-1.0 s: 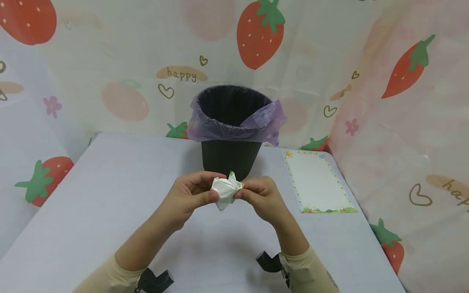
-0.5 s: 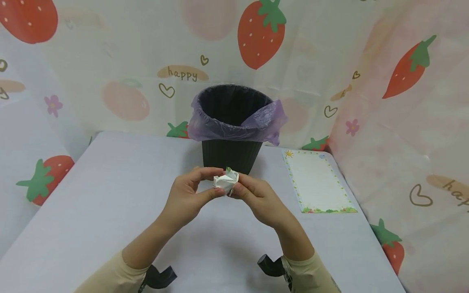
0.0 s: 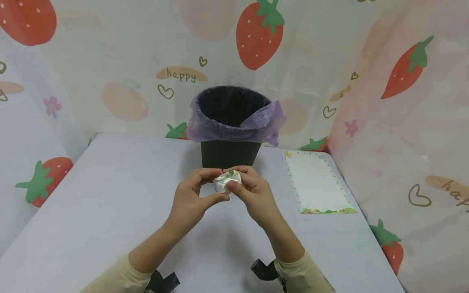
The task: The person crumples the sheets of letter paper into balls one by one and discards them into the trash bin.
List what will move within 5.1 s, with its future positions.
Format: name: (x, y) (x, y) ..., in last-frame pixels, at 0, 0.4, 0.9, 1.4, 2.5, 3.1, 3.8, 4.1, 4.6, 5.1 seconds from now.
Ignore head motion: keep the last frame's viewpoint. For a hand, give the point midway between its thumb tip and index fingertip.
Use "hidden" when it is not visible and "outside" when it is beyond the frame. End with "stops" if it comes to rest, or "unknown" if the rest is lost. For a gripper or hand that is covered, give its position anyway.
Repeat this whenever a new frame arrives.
crumpled white paper ball: (227, 181) (223, 182) (226, 189) (227, 188) (226, 183) (235, 174) (238, 173) (239, 171) (242, 167) (245, 149)
left hand: (224, 183) (221, 185) (221, 188) (224, 188) (223, 187) (209, 158) (202, 114) (205, 107) stops
right hand: (222, 178) (225, 176) (227, 181) (226, 184) (225, 181) (236, 170) (239, 170) (241, 169) (243, 164) (245, 147)

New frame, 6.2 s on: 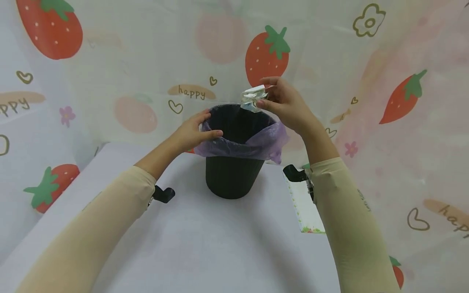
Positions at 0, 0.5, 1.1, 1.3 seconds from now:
crumpled white paper ball: (254, 98) (247, 92) (241, 94) (236, 103)
right hand: (253, 98) (245, 92) (240, 95) (237, 97)

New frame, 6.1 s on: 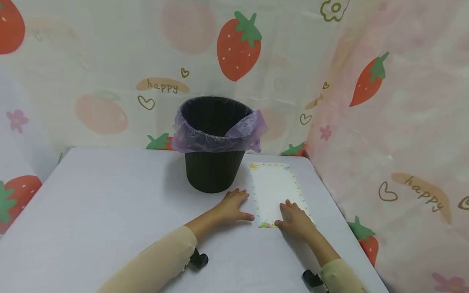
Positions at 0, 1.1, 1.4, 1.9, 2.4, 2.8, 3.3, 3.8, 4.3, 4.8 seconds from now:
letter paper with green decorated border: (278, 194) (268, 203) (269, 206) (266, 205) (265, 204) (267, 203) (267, 205) (271, 206) (277, 212) (275, 220)
left hand: (248, 202) (241, 213) (240, 215) unknown
right hand: (273, 208) (277, 192) (280, 182) (275, 180) (274, 181) (280, 175) (281, 179) (286, 186) (291, 193) (288, 199)

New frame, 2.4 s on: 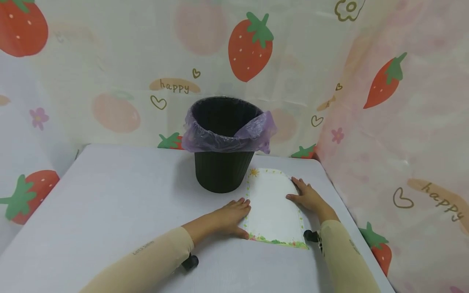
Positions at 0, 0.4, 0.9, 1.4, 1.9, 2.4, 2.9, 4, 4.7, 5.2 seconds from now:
letter paper with green decorated border: (273, 206) (275, 205) (274, 206) (276, 206) (278, 212) (272, 218) (259, 207) (220, 196) (214, 194) (214, 193)
right hand: (283, 183) (289, 176) (289, 181) (295, 188) (299, 196) (297, 201) (287, 198) (241, 175) (231, 171) (218, 185)

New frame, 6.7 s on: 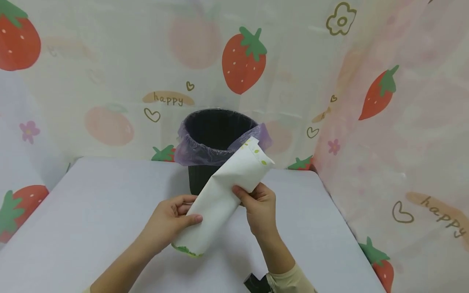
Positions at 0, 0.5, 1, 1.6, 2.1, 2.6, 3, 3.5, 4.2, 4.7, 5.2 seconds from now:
letter paper with green decorated border: (222, 197) (212, 204) (211, 200) (201, 203) (193, 212) (204, 211) (205, 210) (193, 206) (199, 209) (205, 206) (211, 199)
left hand: (204, 205) (199, 197) (196, 197) (195, 192) (195, 202) (199, 207) (206, 210) (188, 204) (199, 204) (204, 203) (207, 203)
right hand: (232, 181) (228, 186) (226, 191) (202, 211) (198, 217) (204, 208) (207, 206) (206, 206) (209, 200) (216, 198) (223, 193)

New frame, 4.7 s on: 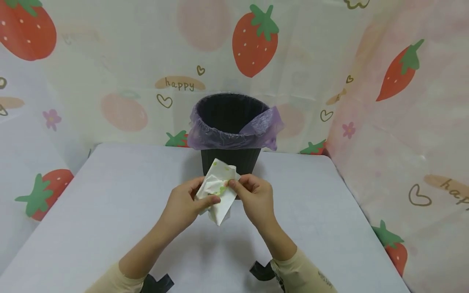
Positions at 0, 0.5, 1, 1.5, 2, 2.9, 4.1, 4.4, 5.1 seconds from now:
letter paper with green decorated border: (218, 190) (223, 183) (211, 183) (208, 186) (217, 190) (220, 194) (220, 188) (221, 190) (216, 186)
left hand: (217, 186) (220, 186) (208, 178) (206, 180) (213, 181) (216, 191) (220, 188) stops
right hand: (228, 182) (235, 177) (222, 178) (213, 186) (218, 189) (219, 191) (221, 187) stops

